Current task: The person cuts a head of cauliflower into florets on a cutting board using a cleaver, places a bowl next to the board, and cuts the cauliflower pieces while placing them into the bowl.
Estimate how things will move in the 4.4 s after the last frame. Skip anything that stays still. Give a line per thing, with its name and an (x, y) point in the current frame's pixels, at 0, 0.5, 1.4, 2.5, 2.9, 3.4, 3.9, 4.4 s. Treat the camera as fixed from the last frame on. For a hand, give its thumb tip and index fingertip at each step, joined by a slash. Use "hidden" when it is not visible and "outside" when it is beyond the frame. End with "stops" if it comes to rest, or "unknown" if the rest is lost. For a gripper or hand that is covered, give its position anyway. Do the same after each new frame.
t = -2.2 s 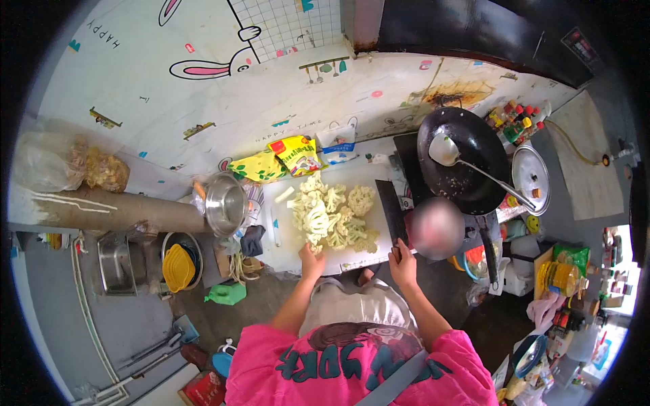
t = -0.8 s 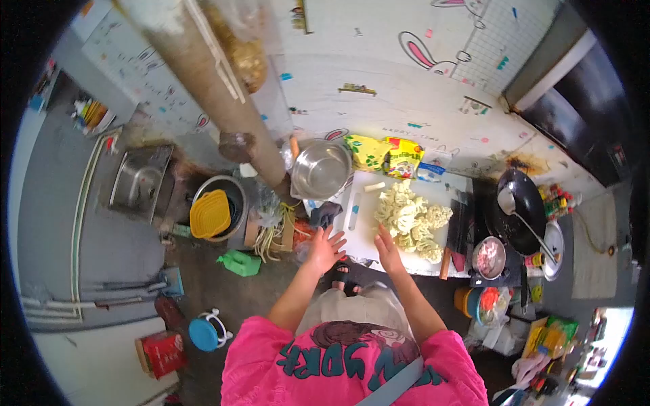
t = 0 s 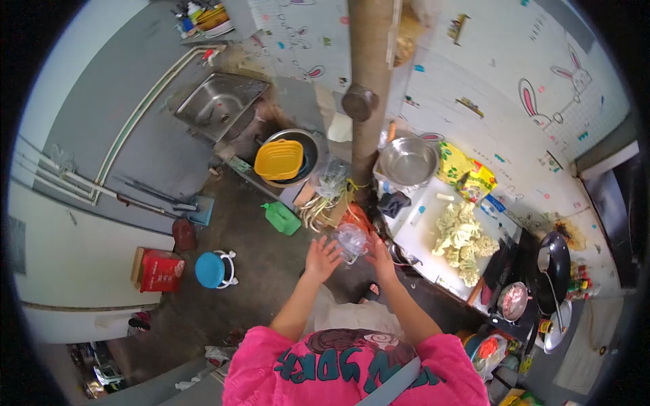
yellow plastic colander: (278, 160) (278, 160) (278, 160) (280, 159) (276, 157) (266, 122) (269, 128) (271, 131)
blue square plastic bowl: hidden hidden hidden hidden (307, 152) (307, 152) (287, 161) (290, 154)
left hand: (313, 239)/(324, 237) (223, 228)/(237, 227) (229, 165)/(239, 170) (261, 156)/(263, 157) (256, 154)/(257, 155) (249, 130)/(249, 127) (252, 135)/(252, 135) (254, 141)/(254, 137)
right hand: (380, 239)/(373, 234) (282, 220)/(286, 217) (289, 155)/(288, 161) (290, 180)/(301, 186) (289, 179)/(291, 179) (284, 173)/(294, 174) (298, 165)/(303, 163) (290, 157)/(293, 160)

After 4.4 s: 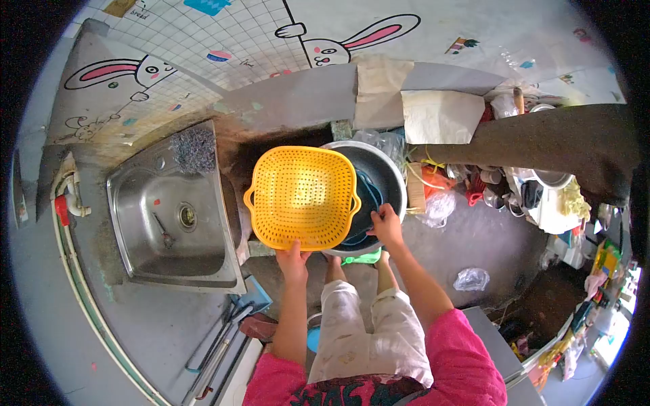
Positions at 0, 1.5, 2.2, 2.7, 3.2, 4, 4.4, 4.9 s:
yellow plastic colander: (302, 198) (277, 184) (307, 187) (315, 189) (331, 209) stops
blue square plastic bowl: (364, 206) (354, 207) (422, 204) (430, 214) (424, 226) (425, 332) (487, 345) (543, 303)
left hand: (297, 240)/(286, 230) (285, 223)/(275, 211) (317, 223)/(307, 211) (324, 225)/(317, 217) (321, 243)/(324, 242) (389, 360)/(375, 336) (453, 363)/(452, 340) (521, 320)/(519, 310)
right hand: (372, 213)/(377, 213) (373, 213)/(380, 215) (441, 234)/(441, 231) (447, 246)/(445, 243) (449, 255)/(445, 251) (443, 340)/(440, 335) (488, 355)/(484, 355) (544, 330)/(541, 328)

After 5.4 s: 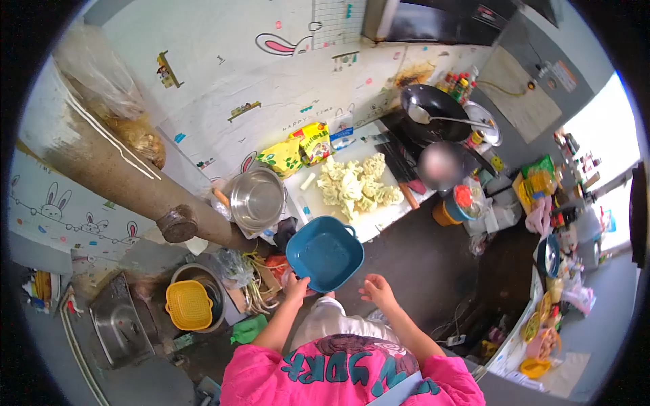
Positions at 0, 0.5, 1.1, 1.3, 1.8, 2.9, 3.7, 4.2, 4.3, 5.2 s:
cleaver with wooden handle: (394, 165) (394, 165) (394, 165) (394, 165) (394, 165) (392, 168) (391, 170) (392, 170) (393, 170) (379, 189)
blue square plastic bowl: (325, 254) (278, 204) (248, 205) (247, 200) stops
pile of cauliflower pieces: (356, 186) (356, 186) (356, 186) (356, 186) (356, 186) (356, 186) (356, 186) (357, 179) (360, 182) (363, 172)
left hand: (310, 278)/(303, 270) (264, 234)/(259, 227) (242, 236)/(239, 234) (243, 231)/(238, 230) (249, 219)/(243, 221) (362, 205)/(343, 195) (349, 203)/(321, 196) (350, 192)/(318, 182) (352, 195)/(321, 181) (354, 213)/(358, 204)
right hand: (366, 280)/(367, 275) (331, 216)/(327, 217) (274, 210)/(282, 201) (279, 205)/(281, 197) (298, 210)/(299, 210) (412, 189)/(413, 182) (411, 192)/(409, 175) (414, 196)/(410, 179) (414, 196)/(411, 179) (395, 206)/(400, 198)

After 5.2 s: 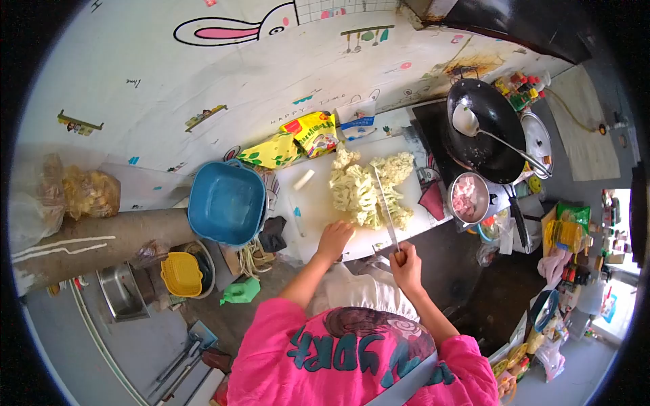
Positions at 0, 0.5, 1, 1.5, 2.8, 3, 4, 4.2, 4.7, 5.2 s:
cleaver with wooden handle: (386, 211) (357, 226) (354, 226) (349, 233) (344, 242) (342, 241) (351, 241) (351, 241) (347, 241) (342, 239)
small cauliflower floret: (341, 222) (318, 226) (301, 226) (318, 225) (318, 225) (318, 223) (324, 218) stops
left hand: (346, 238)/(354, 228) (315, 231)/(308, 224) (305, 227)/(299, 226) (321, 228)/(311, 223) stops
right hand: (391, 256)/(401, 248) (378, 264)/(383, 255) (375, 264)/(380, 254) (369, 262)/(373, 253) (367, 267)/(366, 261) (365, 267)/(365, 263) (372, 267)/(374, 265) (373, 267)/(374, 265) (370, 265)/(372, 264) (365, 262)/(368, 262)

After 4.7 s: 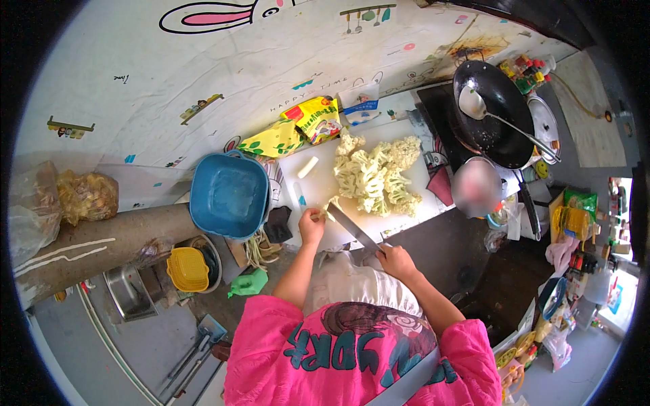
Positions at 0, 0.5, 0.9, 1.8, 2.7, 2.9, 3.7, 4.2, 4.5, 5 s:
small cauliflower floret: (330, 207) (331, 207) (322, 214) (326, 210) (303, 202) (257, 196) (242, 189) stops
small cauliflower floret: hidden hidden hidden hidden hidden hidden (356, 159) (333, 172) (327, 213) (328, 211)
left hand: (323, 214)/(318, 212) (322, 216)/(318, 215) (320, 222)/(318, 222) (322, 220)/(313, 209) (298, 202)/(288, 197) (245, 199)/(237, 197) (353, 173)/(359, 162) (331, 178)/(330, 168) (324, 218)/(325, 208) (326, 217)/(320, 206)

